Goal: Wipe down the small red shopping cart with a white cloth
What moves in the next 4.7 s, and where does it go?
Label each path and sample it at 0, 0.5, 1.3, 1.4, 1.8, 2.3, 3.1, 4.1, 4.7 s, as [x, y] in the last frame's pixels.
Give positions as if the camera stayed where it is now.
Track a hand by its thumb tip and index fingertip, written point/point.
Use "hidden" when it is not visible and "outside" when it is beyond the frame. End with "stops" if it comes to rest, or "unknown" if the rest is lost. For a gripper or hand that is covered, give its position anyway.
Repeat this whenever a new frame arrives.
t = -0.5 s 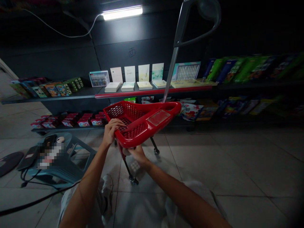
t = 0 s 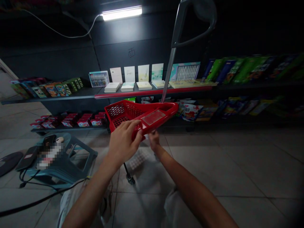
small red shopping cart: [138, 120] [135, 122] [120, 127] [121, 127] [123, 126] [120, 125] [125, 125] stops
white cloth: [140, 141] [153, 131] [175, 88] [158, 91] [147, 107] [148, 117] [145, 125] [136, 124] [158, 118]
left hand: [139, 130]/[141, 122] [134, 129]/[129, 133] [87, 134]/[92, 134] [88, 133]/[92, 133] [79, 122]/[84, 120] [145, 141]/[144, 138] [115, 132]/[117, 138] [110, 125]/[110, 126] [106, 124]/[100, 124]

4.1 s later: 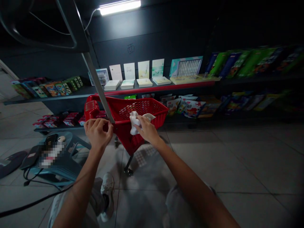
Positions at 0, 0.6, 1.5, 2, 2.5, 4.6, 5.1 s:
white cloth: [136, 122] [159, 115] [132, 132] [169, 120] [157, 129] [116, 153] [133, 157]
left hand: [110, 123]/[109, 124] [106, 122]/[100, 122] [104, 121]/[102, 121] [104, 122]/[103, 122] [103, 122]/[102, 123] [103, 125]/[101, 126] [101, 126]/[101, 125]
right hand: [135, 125]/[135, 118] [159, 119]/[162, 114] [135, 137]/[126, 137] [165, 124]/[166, 119] [155, 126]/[154, 126] [111, 154]/[113, 151] [130, 149]/[134, 149]

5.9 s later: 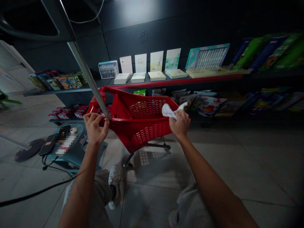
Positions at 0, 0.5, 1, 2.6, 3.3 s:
small red shopping cart: [138, 119] [136, 120] [132, 119] [131, 118] [134, 117]
white cloth: [171, 111] [169, 119] [164, 124] hidden [178, 121]
left hand: [108, 119]/[107, 119] [101, 116]/[86, 108] [114, 122]/[97, 119] [137, 137]/[135, 142] [140, 135]/[138, 141]
right hand: [172, 117]/[172, 113] [173, 122]/[170, 117] [169, 129]/[166, 123] [137, 142]/[139, 143] [181, 119]/[180, 121]

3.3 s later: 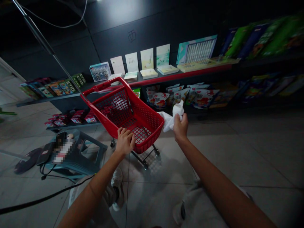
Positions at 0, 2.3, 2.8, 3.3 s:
white cloth: [171, 117] hidden [159, 141] [144, 160]
left hand: [135, 135]/[134, 141] [139, 140]/[139, 143] [135, 139]/[135, 143] [136, 138]/[136, 142]

